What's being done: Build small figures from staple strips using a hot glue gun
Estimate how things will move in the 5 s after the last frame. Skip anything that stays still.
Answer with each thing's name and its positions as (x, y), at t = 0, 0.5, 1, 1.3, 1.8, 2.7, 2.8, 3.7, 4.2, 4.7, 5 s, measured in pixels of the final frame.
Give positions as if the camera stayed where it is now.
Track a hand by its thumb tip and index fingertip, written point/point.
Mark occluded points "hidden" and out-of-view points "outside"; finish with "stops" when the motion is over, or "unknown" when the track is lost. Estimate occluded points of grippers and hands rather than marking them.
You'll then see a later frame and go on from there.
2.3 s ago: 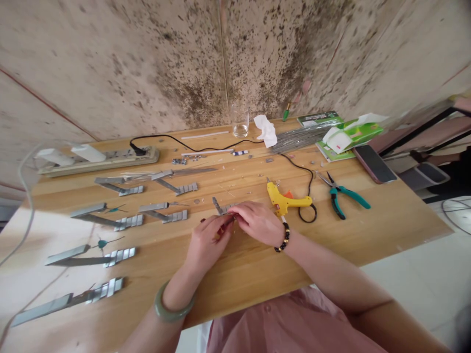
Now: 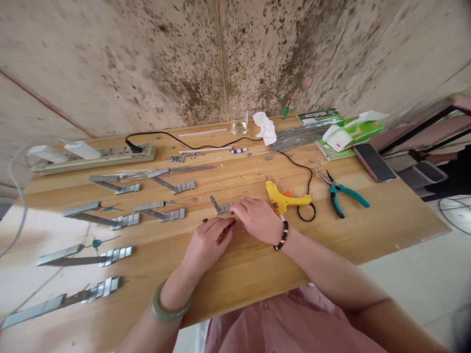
left hand: (231, 227)/(237, 223) (227, 223)/(229, 218) (226, 223)/(229, 217) (228, 223)/(231, 217) (228, 224)/(232, 218) (228, 223)/(231, 217) (228, 223)/(230, 216) (224, 221)/(225, 213) (224, 222)/(229, 215) (228, 223)/(231, 216) (226, 224)/(226, 217)
right hand: (236, 215)/(232, 216) (237, 211)/(226, 209) (234, 214)/(226, 209) (235, 214)/(224, 210) (238, 216)/(226, 211) (239, 218)/(229, 214) (239, 218)/(229, 214) (236, 214)/(228, 206) (235, 215)/(227, 207) (234, 217)/(226, 209) (234, 216)/(229, 205)

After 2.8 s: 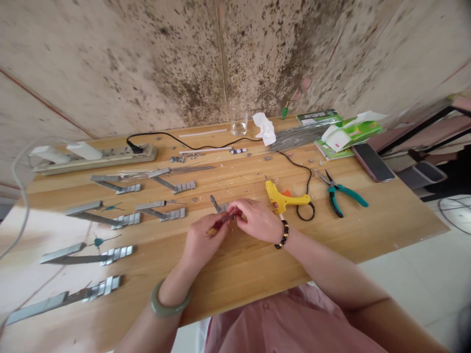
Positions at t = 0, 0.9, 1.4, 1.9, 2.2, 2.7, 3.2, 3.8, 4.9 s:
left hand: (227, 222)/(230, 215) (224, 220)/(225, 212) (224, 221)/(229, 214) (228, 222)/(230, 216) (226, 223)/(225, 216) (224, 223)/(225, 216) (225, 225)/(227, 219) (226, 225)/(228, 218) (232, 227)/(235, 229)
right hand: (239, 217)/(228, 213) (235, 213)/(228, 205) (234, 214)/(226, 206) (233, 216)/(225, 208) (234, 215)/(229, 204) (226, 225)/(224, 212) (226, 225)/(221, 213) (227, 225)/(221, 211) (232, 220)/(224, 221)

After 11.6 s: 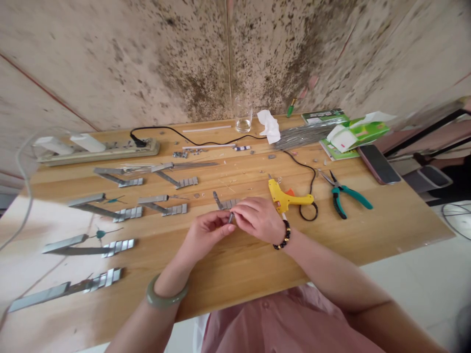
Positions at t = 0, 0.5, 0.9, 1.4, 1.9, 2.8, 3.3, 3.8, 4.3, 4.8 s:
small silver staple strip piece: (231, 218) (230, 216) (229, 215) (227, 212) (228, 213) (227, 217) (226, 218) (226, 218) (230, 212) (233, 207)
left hand: (235, 227)/(235, 217) (232, 224)/(233, 218) (232, 223)/(234, 218) (229, 220)/(235, 220) (223, 220)/(226, 211) (221, 221)/(229, 212) (221, 221)/(227, 216) (220, 218)/(224, 216) (222, 215)/(224, 217) (233, 223)/(236, 223)
right hand: (235, 214)/(231, 214) (233, 212)/(227, 214) (233, 209)/(229, 213) (231, 216)/(225, 212) (231, 217)/(226, 213) (227, 221)/(225, 218) (228, 223)/(224, 220) (231, 221)/(224, 219) (233, 214)/(229, 211) (236, 208)/(232, 205)

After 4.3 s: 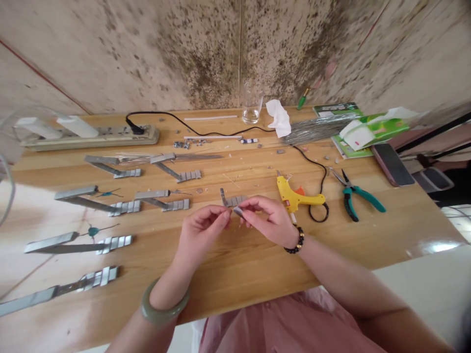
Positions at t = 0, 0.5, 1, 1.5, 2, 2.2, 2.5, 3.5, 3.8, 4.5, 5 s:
small silver staple strip piece: (239, 212) (242, 206) (241, 205) (236, 213) (235, 215) (235, 215) (237, 211) (245, 203) (245, 203) (252, 197) (250, 198)
left hand: (230, 215)/(231, 216) (240, 222)/(243, 222) (225, 215)/(227, 215) (211, 208)/(213, 202) (215, 206)/(219, 202) (218, 206)/(220, 204) (223, 209)/(225, 205) (226, 206)/(225, 205) (226, 205)/(226, 205) (224, 204)/(224, 202) (220, 201)/(221, 199)
right hand: (243, 214)/(237, 210) (246, 208)/(241, 204) (245, 208)/(240, 204) (239, 214)/(234, 212) (237, 216)/(233, 214) (238, 215)/(233, 213) (238, 212)/(235, 209) (247, 199)/(244, 197) (247, 199)/(244, 197) (253, 193)/(250, 189) (252, 193)/(249, 190)

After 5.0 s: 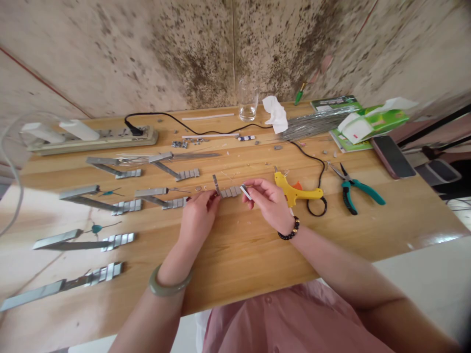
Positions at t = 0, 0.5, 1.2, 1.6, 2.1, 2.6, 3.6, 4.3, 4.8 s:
small silver staple strip piece: (246, 193) (242, 195) (229, 205) (225, 205) (229, 204) (230, 204) (231, 205) (230, 205) (235, 210)
left hand: (218, 197)/(219, 196) (213, 200)/(215, 199) (233, 210)/(232, 206) (227, 209)/(225, 204) (230, 209)/(227, 205) (230, 209)/(228, 205) (232, 209)/(230, 206) (231, 210)/(230, 205) (235, 214)/(236, 209)
right hand: (247, 188)/(245, 186) (243, 192)/(241, 187) (238, 203)/(234, 190) (238, 223)/(237, 222) (244, 211)/(246, 213) (247, 220)/(249, 221) (234, 213)/(237, 212) (246, 197)/(244, 199) (241, 173)/(240, 174)

